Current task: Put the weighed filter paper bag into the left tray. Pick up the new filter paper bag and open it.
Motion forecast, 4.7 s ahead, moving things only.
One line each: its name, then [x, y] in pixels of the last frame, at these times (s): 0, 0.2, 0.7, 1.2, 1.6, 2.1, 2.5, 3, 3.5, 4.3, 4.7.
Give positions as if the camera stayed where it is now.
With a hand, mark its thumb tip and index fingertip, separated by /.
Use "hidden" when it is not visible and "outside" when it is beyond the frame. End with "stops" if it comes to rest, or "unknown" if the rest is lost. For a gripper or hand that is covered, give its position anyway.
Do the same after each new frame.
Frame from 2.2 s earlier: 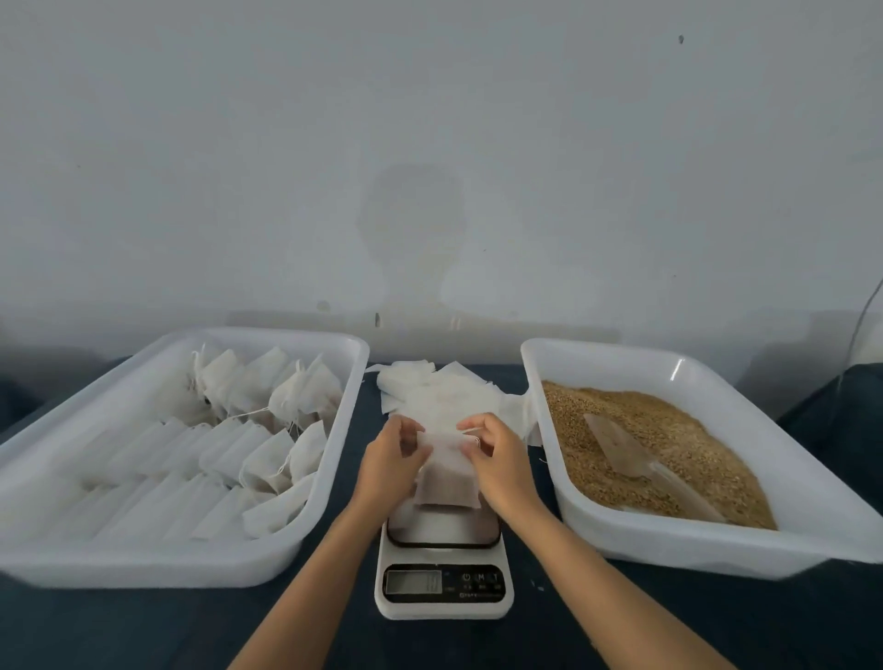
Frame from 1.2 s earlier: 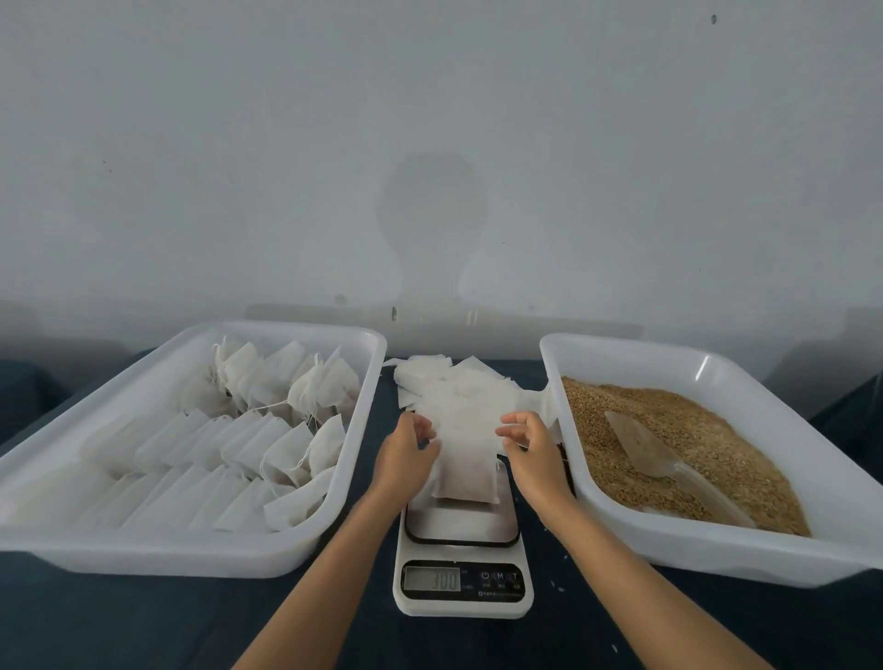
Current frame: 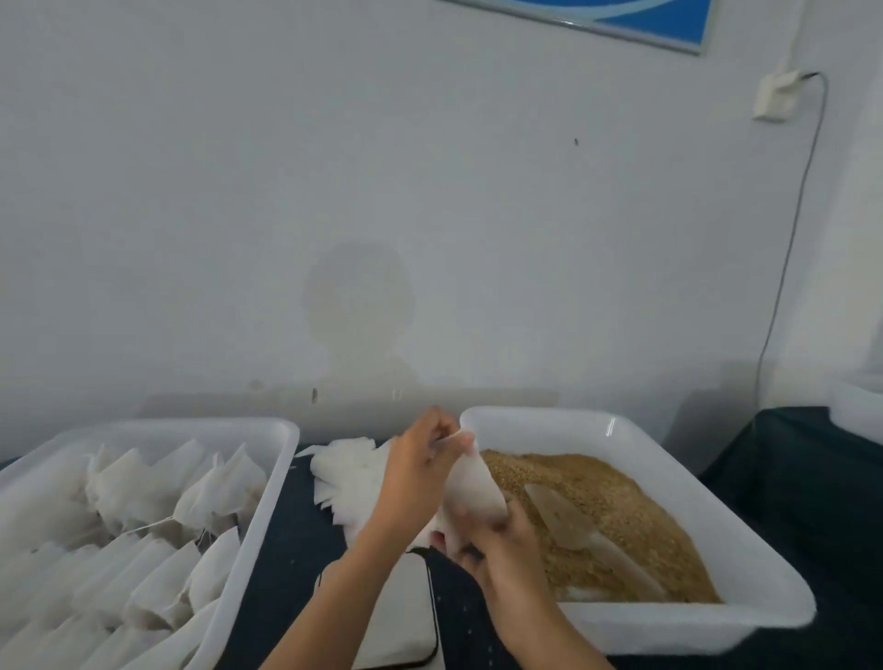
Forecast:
white filter paper bag: [470, 490] [548, 483] [599, 520] [600, 517] [560, 527] [532, 511] [406, 564] [380, 587] [376, 590] [380, 586] [276, 476]
left hand: [466, 433]/[455, 451] [522, 441]/[513, 456] [567, 509]/[555, 513] [567, 501]/[556, 508] [581, 490]/[574, 490] [546, 472]/[538, 468] [416, 508]/[407, 513] [367, 513]/[359, 489] [334, 512]/[340, 496] [383, 547]/[358, 523] [289, 442]/[271, 446]
right hand: [450, 508]/[465, 488] [538, 489]/[556, 472] [597, 518]/[603, 489] [599, 515]/[602, 491] [566, 527]/[569, 501] [526, 484]/[527, 479] [393, 524]/[413, 541] [395, 530]/[401, 512] [431, 524]/[424, 502] [375, 537]/[377, 518] [280, 438]/[277, 420]

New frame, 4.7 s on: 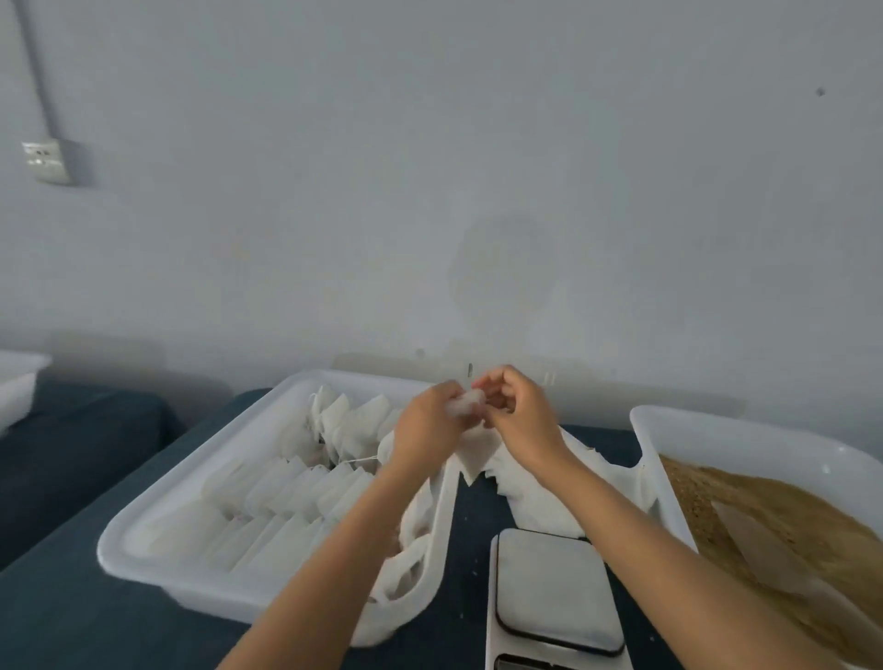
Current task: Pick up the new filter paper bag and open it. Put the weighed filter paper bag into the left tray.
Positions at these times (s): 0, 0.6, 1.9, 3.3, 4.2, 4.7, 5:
white filter paper bag: [473, 439] [306, 430] hidden hidden hidden hidden hidden
white filter paper bag: hidden hidden [556, 479] [793, 556] [794, 567] [770, 564] [767, 528]
left hand: [476, 410]/[461, 411] [297, 418]/[290, 416] [427, 414]/[429, 415] [785, 513]/[772, 524] [806, 534]/[796, 541] [752, 523]/[774, 535] [770, 520]/[769, 527]
right hand: [473, 405]/[473, 389] [343, 445]/[322, 433] [547, 473]/[562, 455] [804, 522]/[814, 530] [790, 528]/[788, 549] [827, 533]/[825, 560] [801, 580]/[845, 603]

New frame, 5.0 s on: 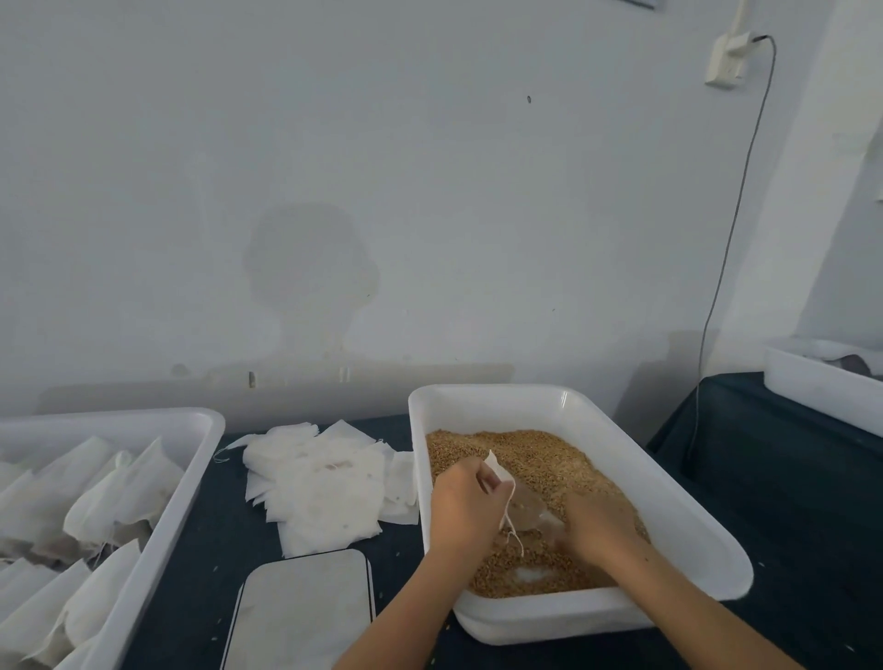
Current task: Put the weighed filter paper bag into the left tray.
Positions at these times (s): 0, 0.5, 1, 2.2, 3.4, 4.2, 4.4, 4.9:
white filter paper bag: [499, 486] [470, 459] [469, 459] [515, 518] [503, 541] [510, 517] [505, 512] [454, 487]
clear plastic scoop: [535, 514] [562, 504] [515, 507] [595, 511] [593, 502] [562, 515] [552, 525] [537, 517]
left hand: [504, 477]/[499, 486] [464, 471]/[480, 464] [461, 471]/[478, 463] [496, 495]/[509, 502] [496, 485]/[502, 499] [486, 459]/[491, 476] [498, 457]/[502, 478] [454, 432]/[459, 450]
right hand: [535, 519]/[564, 528] [604, 485]/[599, 480] [525, 497]/[533, 498] [657, 522]/[661, 519] [647, 501]/[648, 496] [571, 519]/[579, 511] [552, 527]/[562, 512] [467, 485]/[477, 485]

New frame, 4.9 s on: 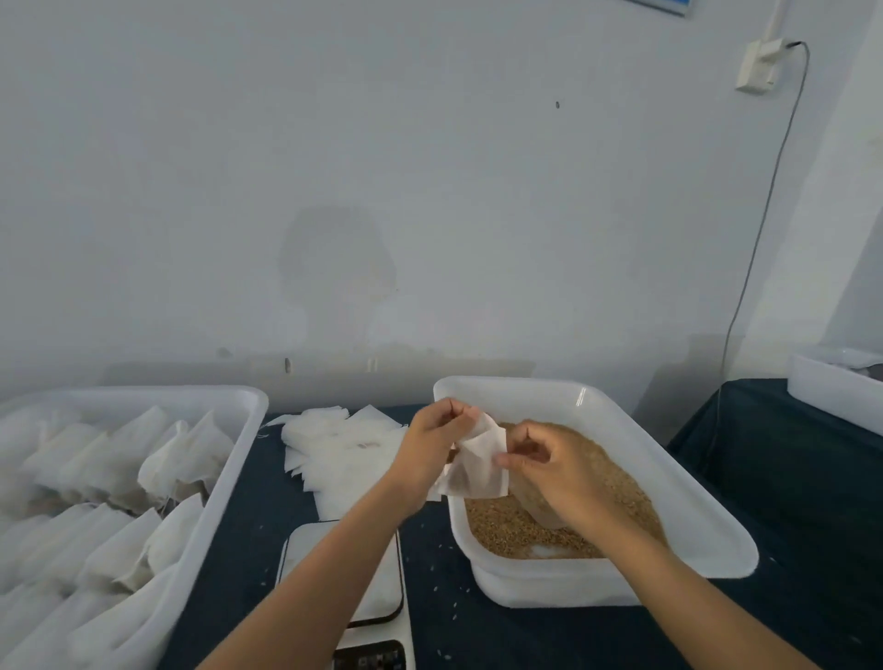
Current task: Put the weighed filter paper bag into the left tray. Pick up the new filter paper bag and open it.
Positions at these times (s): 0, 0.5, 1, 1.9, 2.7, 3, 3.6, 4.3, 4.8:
white filter paper bag: [473, 461] [356, 480] [345, 534] [342, 539] [334, 517] [256, 445] [43, 464] hidden hidden
left hand: [475, 412]/[479, 428] [355, 465]/[355, 466] [337, 514]/[324, 516] [299, 494]/[289, 483] [327, 483]/[318, 457] [259, 425]/[244, 432] [26, 471]/[15, 462] [68, 438]/[47, 412] [126, 448]/[118, 430]
right hand: [486, 460]/[495, 459] [382, 462]/[392, 475] [365, 514]/[372, 514] [396, 501]/[388, 482] [345, 481]/[353, 459] [278, 416]/[275, 399] [142, 475]/[107, 468] [310, 433]/[300, 426] [350, 482]/[354, 452]

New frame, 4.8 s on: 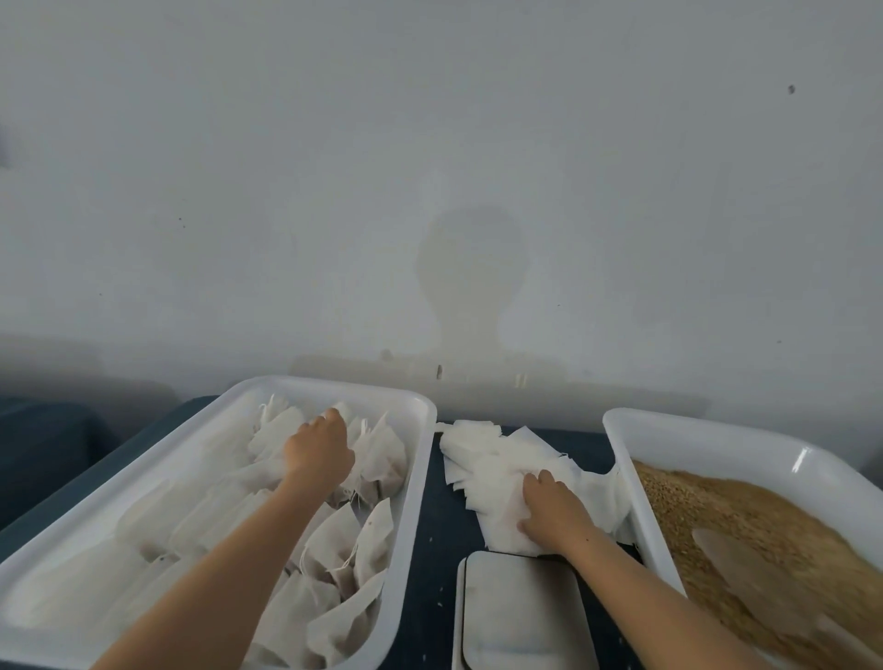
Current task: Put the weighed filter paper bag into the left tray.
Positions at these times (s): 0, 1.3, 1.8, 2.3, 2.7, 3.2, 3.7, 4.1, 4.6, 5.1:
white filter paper bag: hidden [543, 472] [532, 495] [540, 489] [566, 461] [685, 444] [775, 559] [782, 563] [797, 577] [780, 555]
left hand: [334, 440]/[328, 423] [497, 455]/[504, 455] [523, 480]/[526, 483] [536, 469]/[535, 476] [508, 475]/[500, 463] [629, 446]/[638, 443] [778, 526]/[769, 540] [784, 525]/[791, 552] [807, 573]/[804, 572] [750, 534]/[770, 547]
right hand: [523, 512]/[525, 479] [571, 450]/[564, 464] [522, 479]/[537, 479] [542, 473]/[533, 464] [582, 453]/[569, 444] [718, 439]/[720, 427] [762, 543]/[780, 551] [784, 536]/[777, 547] [769, 539]/[772, 555] [781, 558]/[782, 551]

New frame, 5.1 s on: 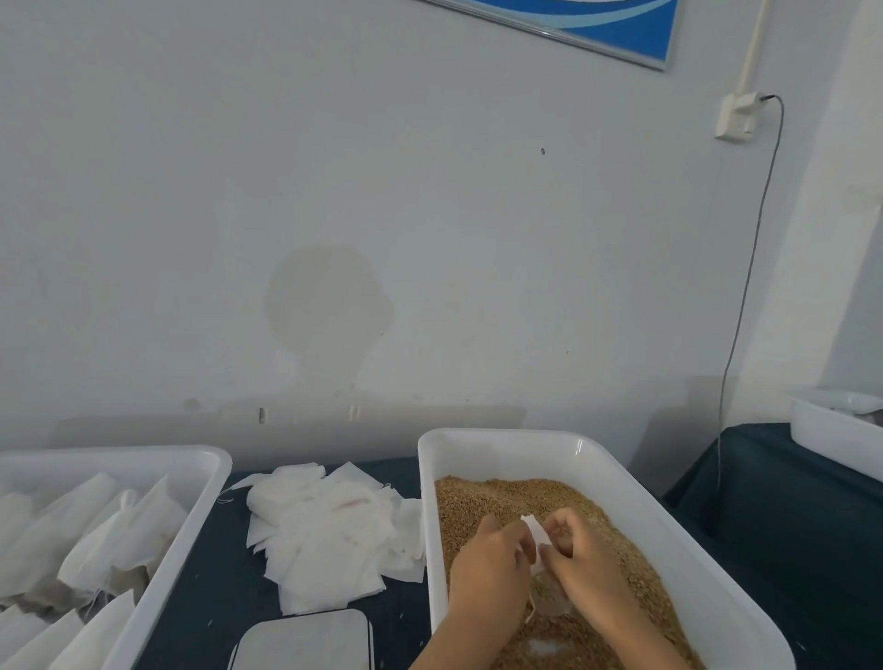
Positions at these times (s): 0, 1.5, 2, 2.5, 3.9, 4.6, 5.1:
white filter paper bag: [535, 546] [462, 507] [463, 503] [470, 503] [505, 574] [511, 591] [504, 538]
clear plastic scoop: [550, 597] [538, 581] [599, 565] [551, 544] [593, 542] [575, 525] [619, 575]
left hand: [511, 532]/[528, 540] [470, 512]/[472, 513] [469, 510]/[472, 514] [467, 505]/[474, 502] [512, 538]/[511, 546] [504, 547]/[508, 552] [463, 498]/[472, 509]
right hand: [539, 547]/[538, 541] [578, 585]/[573, 605] [635, 542]/[632, 549] [571, 537]/[569, 544] [625, 531]/[618, 514] [601, 501]/[588, 474] [648, 563]/[651, 548]

